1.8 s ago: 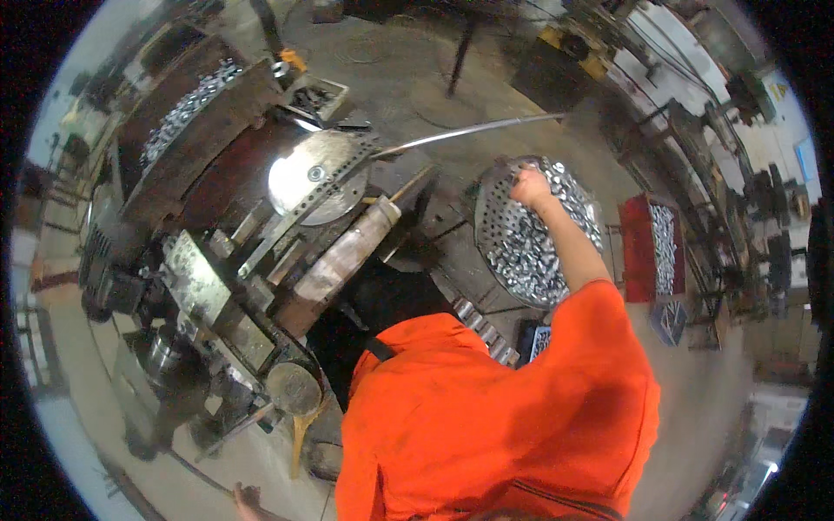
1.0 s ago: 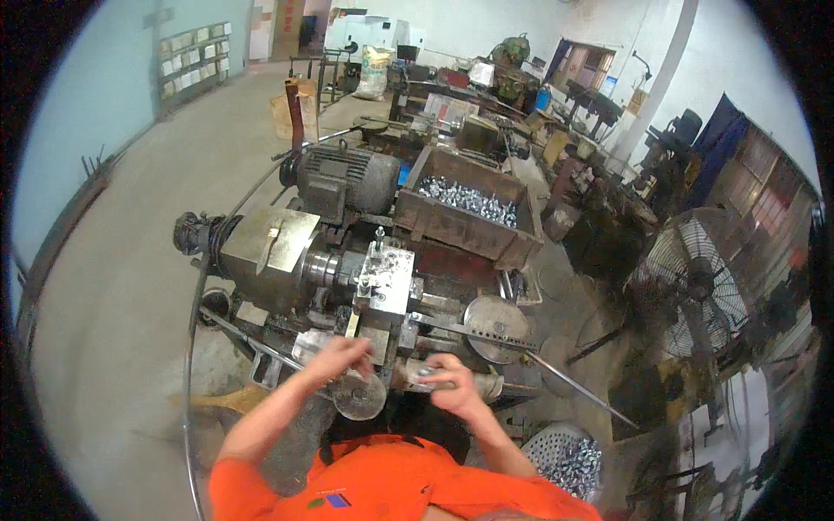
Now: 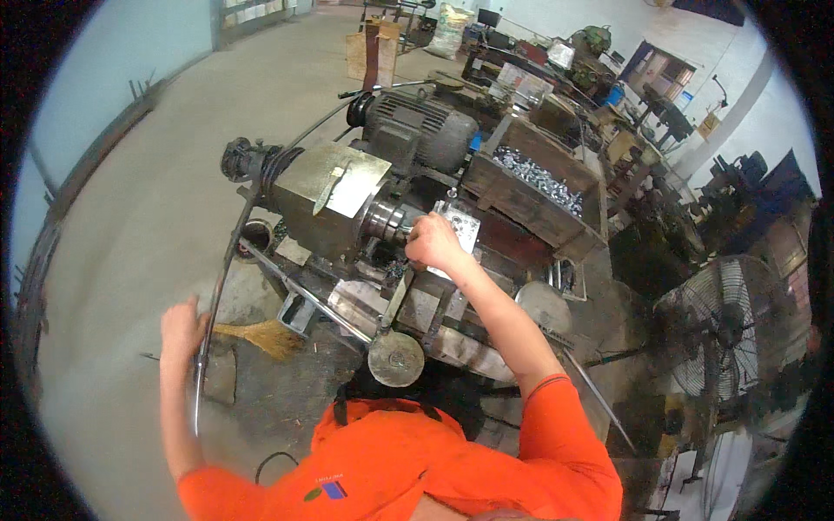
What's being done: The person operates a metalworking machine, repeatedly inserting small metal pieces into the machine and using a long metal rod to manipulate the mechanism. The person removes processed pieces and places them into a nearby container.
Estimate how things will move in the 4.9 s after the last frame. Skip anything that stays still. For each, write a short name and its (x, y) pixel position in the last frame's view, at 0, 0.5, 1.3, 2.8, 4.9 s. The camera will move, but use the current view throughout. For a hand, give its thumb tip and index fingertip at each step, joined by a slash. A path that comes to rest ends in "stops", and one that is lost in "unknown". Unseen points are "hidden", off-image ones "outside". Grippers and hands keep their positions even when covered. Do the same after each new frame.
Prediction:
long curved metal rod: (219, 287) (215, 272) (236, 249) (236, 249) (193, 270)
steel lever with large disc: (599, 397) (599, 397) (599, 397) (532, 406) (602, 396)
small shiny metal piece: (408, 231) hidden hidden (383, 227) (410, 233)
left hand: (211, 316)/(197, 302) (203, 334)/(193, 334) (276, 319)/(272, 307) (266, 255)/(265, 271) (182, 319)/(169, 318)
right hand: (416, 246)/(416, 243) (405, 231)/(415, 232) (505, 301)/(507, 294) (516, 447)/(521, 446) (406, 243)/(406, 239)

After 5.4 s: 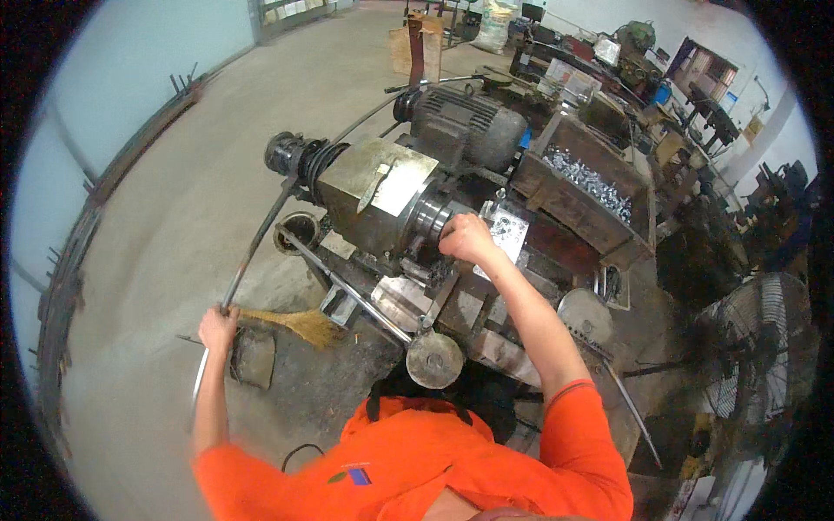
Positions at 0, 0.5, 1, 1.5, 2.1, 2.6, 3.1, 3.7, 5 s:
long curved metal rod: (240, 274) (263, 269) (273, 258) (273, 258) (273, 258) (273, 258) (273, 258) (273, 258) (256, 284)
small shiny metal piece: (447, 227) (453, 225) (454, 301) (457, 316) (530, 260) hidden hidden hidden hidden
left hand: (234, 306)/(221, 312) (259, 309)/(247, 306) (465, 298)/(467, 286) (464, 302)/(471, 300) (396, 281)/(402, 278) (377, 279)/(380, 271) (370, 277)/(368, 267) (388, 296)/(387, 288) (243, 331)/(239, 327)
right hand: (449, 243)/(445, 238) (459, 244)/(459, 236) (475, 336)/(468, 317) (478, 346)/(468, 329) (544, 284)/(537, 269) (592, 312)/(597, 291) (594, 471)/(596, 474) (600, 449)/(607, 448) (451, 238)/(452, 237)

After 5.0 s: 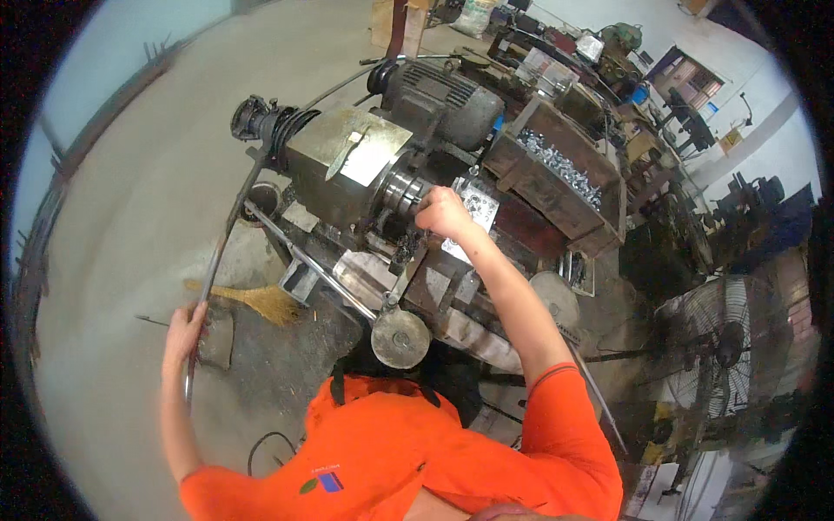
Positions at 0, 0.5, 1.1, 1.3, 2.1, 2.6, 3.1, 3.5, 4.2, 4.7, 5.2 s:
long curved metal rod: (219, 258) (183, 230) (196, 231) (196, 231) (196, 231) (196, 231) (196, 231) (196, 231) (196, 231) (189, 209) (225, 220)
steel lever with large disc: (599, 397) (599, 397) (599, 397) (603, 401) (530, 402) (538, 404) (601, 395) stops
left hand: (205, 309)/(201, 305) (157, 266)/(154, 266) (292, 288)/(288, 279) (279, 278)/(281, 269) (278, 228)/(276, 231) (277, 229)/(277, 237) (270, 239)/(270, 247) (303, 282)/(291, 286) (246, 242)/(241, 225) (174, 251)/(160, 254) (218, 278)/(202, 278)
right hand: (423, 216)/(424, 215) (430, 207)/(442, 210) (540, 299)/(540, 290) (577, 354)/(581, 343) (521, 434)/(523, 434) (532, 431)/(541, 427) (566, 386)/(592, 375) (525, 402)/(534, 391) (462, 241)/(464, 223) (410, 223)/(415, 214) (411, 220)/(417, 210)

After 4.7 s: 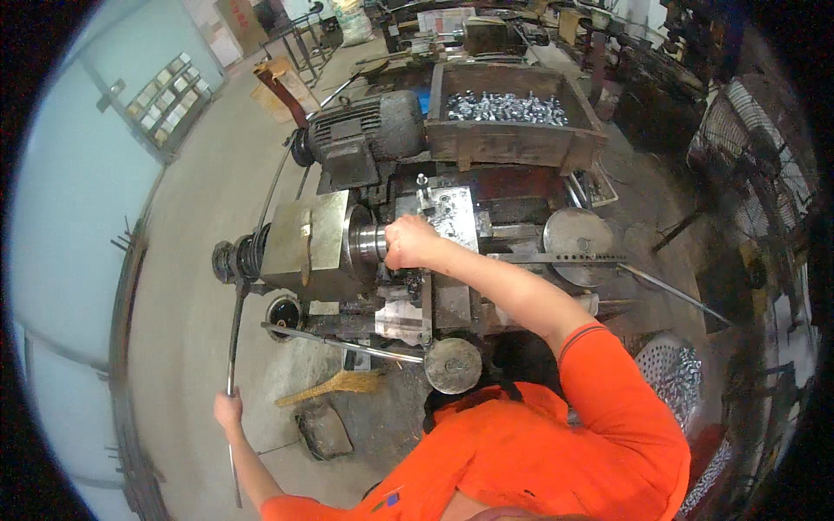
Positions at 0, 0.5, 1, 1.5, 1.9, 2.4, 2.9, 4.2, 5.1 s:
long curved metal rod: (233, 352) (262, 348) (281, 339) (281, 339) (281, 339) (281, 339) (281, 339) (268, 365) (232, 351)
left hand: (242, 389)/(233, 398) (286, 392)/(274, 399) (313, 333)/(302, 324) (379, 317)/(375, 318) (385, 320)/(376, 319) (396, 317)/(389, 314) (393, 315)/(387, 312) (299, 413)/(287, 418) (244, 376)/(237, 373)
right hand: (400, 259)/(402, 247) (400, 255)/(402, 242) (526, 182)/(521, 146) (642, 362)/(652, 352) (667, 360)/(677, 357) (663, 347)/(669, 347) (672, 334)/(671, 333) (406, 244)/(404, 240) (453, 230)/(450, 223)

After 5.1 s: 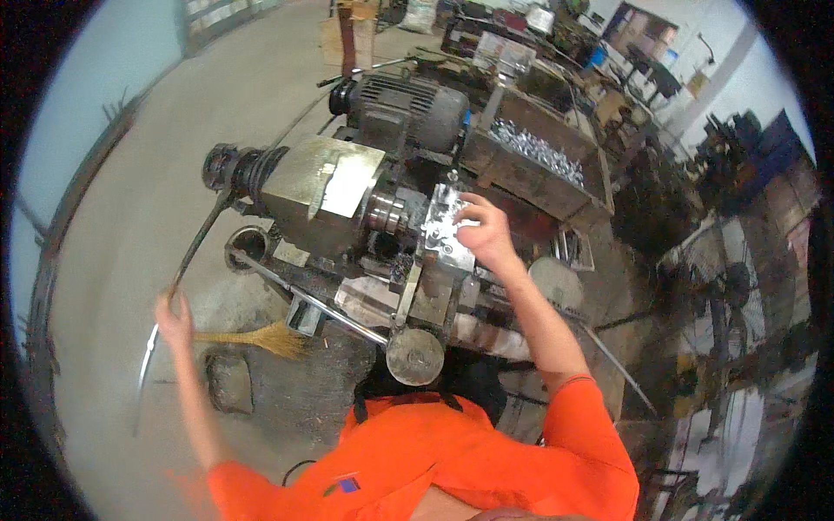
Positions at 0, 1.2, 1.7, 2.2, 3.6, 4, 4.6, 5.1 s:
long curved metal rod: (182, 267) (190, 297) (190, 297) (190, 297) (188, 285) (213, 280) (223, 262) (240, 247)
steel lever with large disc: (620, 369) (556, 383) (555, 381) (615, 365) (624, 365) stops
left hand: (181, 300)/(175, 294) (270, 268)/(267, 273) (264, 268)/(261, 282) (258, 282)/(262, 292) (167, 318)/(166, 326) (208, 335)/(199, 351) (229, 317)/(223, 317) (227, 310)/(220, 315)
right hand: (460, 232)/(458, 224) (551, 416)/(555, 418) (552, 415)/(560, 409) (586, 364)/(610, 348) (392, 234)/(394, 225) (395, 239)/(398, 229) (493, 180)/(495, 147) (567, 397)/(575, 391)

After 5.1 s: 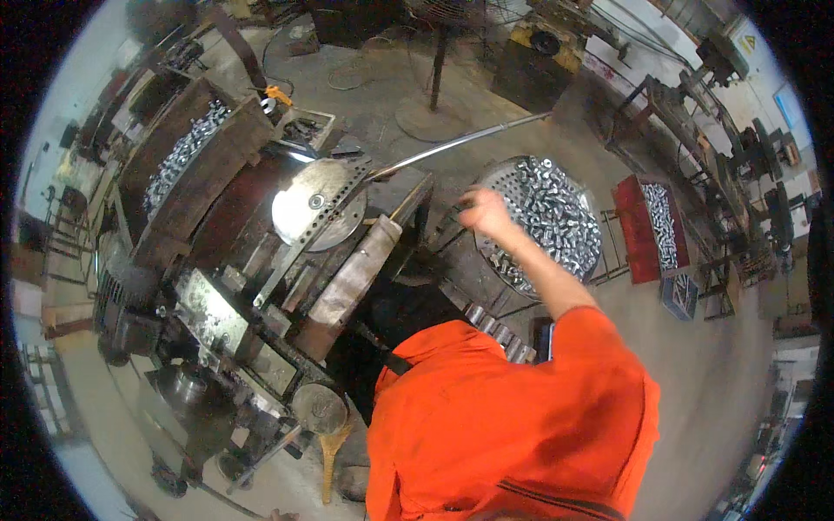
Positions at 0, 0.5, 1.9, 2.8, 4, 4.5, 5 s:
long curved metal rod: (222, 498) (262, 520) (266, 516) outside stops
steel lever with large disc: (463, 139) (463, 139) (463, 139) hidden (431, 182) (423, 237) (445, 152)
sliding steel tool block: (212, 314) (212, 314) (212, 314) (212, 314) (204, 329) (200, 334) (208, 323)
small shiny metal piece: hidden hidden (210, 329) (203, 325) (207, 352) stops
left hand: (276, 510)/(280, 515) (277, 511)/(283, 514) (319, 518)/outside outside (245, 475)/(255, 472) (246, 462)/(251, 462) (243, 455)/(255, 456)
right hand: (461, 217)/(461, 203) (510, 179)/(516, 177) (214, 356)/(211, 345) (198, 361)/(198, 351) (479, 184)/(481, 175) (468, 256)/(472, 247) (463, 150)/(461, 131)

